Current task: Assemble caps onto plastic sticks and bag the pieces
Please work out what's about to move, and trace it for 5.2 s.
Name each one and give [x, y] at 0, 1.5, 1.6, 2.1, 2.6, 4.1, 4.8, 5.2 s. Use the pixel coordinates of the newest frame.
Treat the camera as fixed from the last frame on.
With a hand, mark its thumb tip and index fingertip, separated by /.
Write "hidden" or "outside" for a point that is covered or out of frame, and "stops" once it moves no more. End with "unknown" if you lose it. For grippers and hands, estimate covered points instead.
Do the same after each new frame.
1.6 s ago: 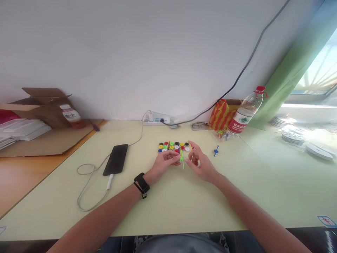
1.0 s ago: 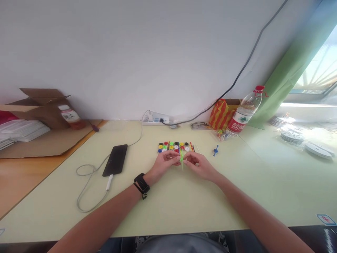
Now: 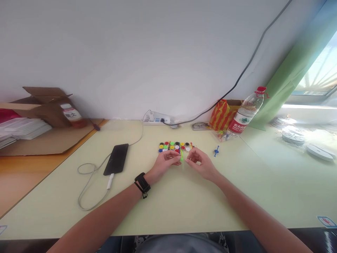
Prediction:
green cap on green stick: [182, 159] [183, 159] [185, 158] [206, 150] [207, 149] hidden [209, 149] [209, 149]
left hand: [182, 158]/[180, 157] [183, 159]/[182, 158] [183, 158]/[183, 159] [184, 163]/[184, 163] [185, 164]/[184, 164] [187, 166]/[186, 166] stops
right hand: [186, 161]/[190, 161] [184, 162]/[185, 164] [187, 158]/[188, 160] [209, 147]/[209, 150] [210, 149]/[209, 150] [200, 149]/[201, 149] [196, 152]/[193, 153] [197, 154]/[193, 154]

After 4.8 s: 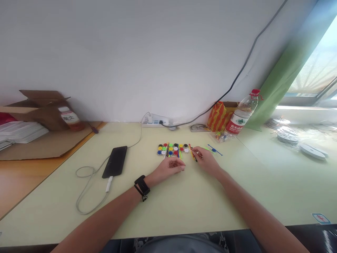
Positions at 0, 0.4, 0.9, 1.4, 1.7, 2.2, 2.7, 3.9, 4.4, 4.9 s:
white cap: [186, 150] [186, 150] [186, 174] [180, 163] [181, 163] [181, 161] [181, 161] [182, 160] [184, 163] [183, 164]
white plastic stick: hidden hidden [190, 171] [187, 158] [185, 162] [178, 164] [181, 161] [183, 161] [185, 162] [185, 163]
left hand: [187, 169]/[186, 168] [186, 167]/[185, 167] [188, 178]/[188, 173] [185, 166]/[181, 164] [185, 167]/[182, 164] [186, 167]/[186, 161] [184, 165]/[185, 159] [182, 164]/[184, 158] [184, 168]/[185, 164] [184, 169]/[183, 168]
right hand: [195, 153]/[192, 154] [195, 155]/[191, 155] [195, 168]/[195, 172] [189, 157]/[193, 163] [185, 162]/[192, 167] [183, 164]/[183, 166] [184, 162]/[185, 162] stops

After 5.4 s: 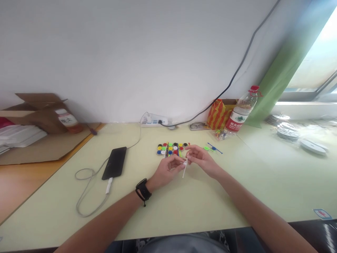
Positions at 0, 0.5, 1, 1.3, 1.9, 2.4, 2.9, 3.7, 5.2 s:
white cap: [185, 163] [182, 160] [182, 159] [183, 160] [180, 158] [182, 160] [181, 159] [182, 160] [188, 156]
white plastic stick: [185, 165] [184, 161] [183, 161] [184, 162] [183, 162] [183, 161] [182, 160] [183, 162] [189, 159]
left hand: [185, 167]/[185, 164] [182, 162]/[181, 157] [183, 162]/[180, 157] [183, 162]/[181, 158] [180, 158]/[179, 156] [182, 161]/[181, 158] [181, 159]/[180, 157] [181, 160]/[181, 158] [183, 162]/[182, 155]
right hand: [189, 156]/[186, 150] [191, 157]/[188, 153] [187, 158]/[190, 162] [185, 159]/[187, 163] [189, 157]/[188, 155] [185, 160]/[186, 159] [189, 158]/[187, 147] [185, 161]/[185, 158] [189, 155]/[189, 153]

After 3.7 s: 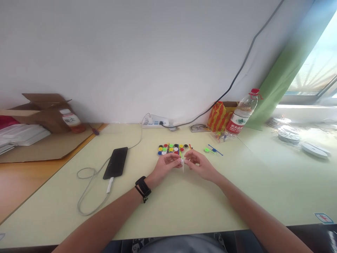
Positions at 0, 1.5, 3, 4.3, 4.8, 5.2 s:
white cap: [183, 160] [188, 157] hidden [209, 153] stops
white plastic stick: [183, 162] [189, 160] hidden [212, 154] stops
left hand: [182, 161]/[181, 159] [183, 163]/[183, 156] [185, 166]/[185, 165] stops
right hand: [185, 161]/[186, 159] [190, 156]/[189, 154] [196, 155]/[193, 154] [194, 154]/[192, 156] stops

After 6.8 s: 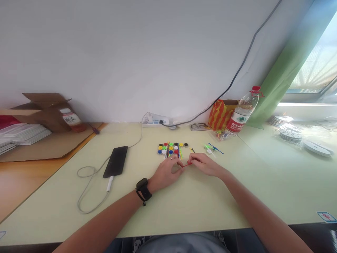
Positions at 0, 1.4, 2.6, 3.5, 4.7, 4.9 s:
red cap: [189, 162] [179, 162] [179, 163] [180, 158] stops
red plastic stick: [186, 165] [176, 164] [178, 163] [181, 161] stops
left hand: [184, 169]/[183, 168] [184, 166]/[184, 162] [183, 167]/[180, 165] [178, 159]/[177, 156] stops
right hand: [193, 162]/[192, 167] [184, 163]/[182, 161] [185, 163]/[184, 162] [187, 158]/[184, 155] [184, 161]/[182, 154] [186, 160]/[190, 140]

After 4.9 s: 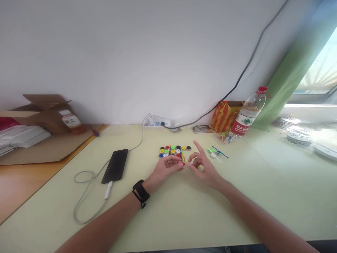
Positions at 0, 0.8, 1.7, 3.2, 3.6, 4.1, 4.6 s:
red cap: [184, 164] [185, 165] [185, 165] hidden hidden hidden [211, 155]
red plastic stick: [185, 165] [186, 166] [186, 167] hidden hidden hidden [213, 156]
yellow plastic stick: hidden hidden hidden [198, 161] [196, 155] [193, 151] [191, 152]
left hand: [183, 165]/[182, 161] [184, 166]/[183, 163] [184, 167]/[183, 164] [187, 170]/[187, 169] stops
right hand: [189, 165]/[194, 144] [188, 167]/[188, 164] [188, 165]/[193, 172] [200, 158]/[198, 158] [200, 158]/[198, 160] [198, 159]/[191, 155] [194, 161]/[189, 154]

